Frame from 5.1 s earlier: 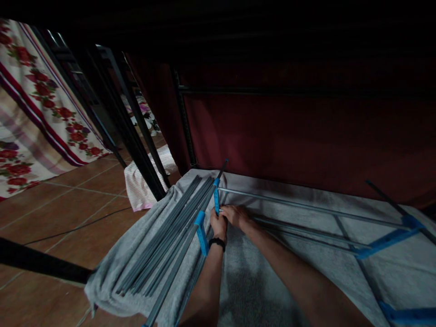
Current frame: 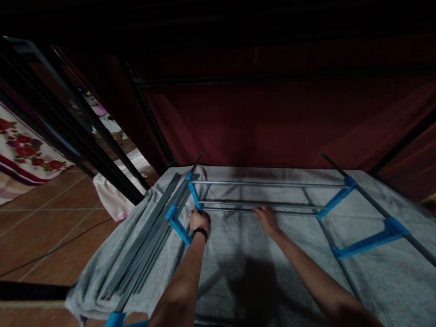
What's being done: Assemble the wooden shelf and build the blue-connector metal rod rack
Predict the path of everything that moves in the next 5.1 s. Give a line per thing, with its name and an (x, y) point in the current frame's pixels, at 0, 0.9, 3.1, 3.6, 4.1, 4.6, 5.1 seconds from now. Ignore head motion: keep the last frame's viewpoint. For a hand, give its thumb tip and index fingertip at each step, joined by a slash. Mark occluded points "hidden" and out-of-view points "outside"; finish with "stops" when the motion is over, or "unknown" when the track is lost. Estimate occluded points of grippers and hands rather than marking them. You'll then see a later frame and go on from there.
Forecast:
right hand: (257, 214)/(251, 210) (255, 215)/(251, 212) (319, 220)/(320, 215) (279, 223)/(276, 214) (268, 216)/(264, 213) stops

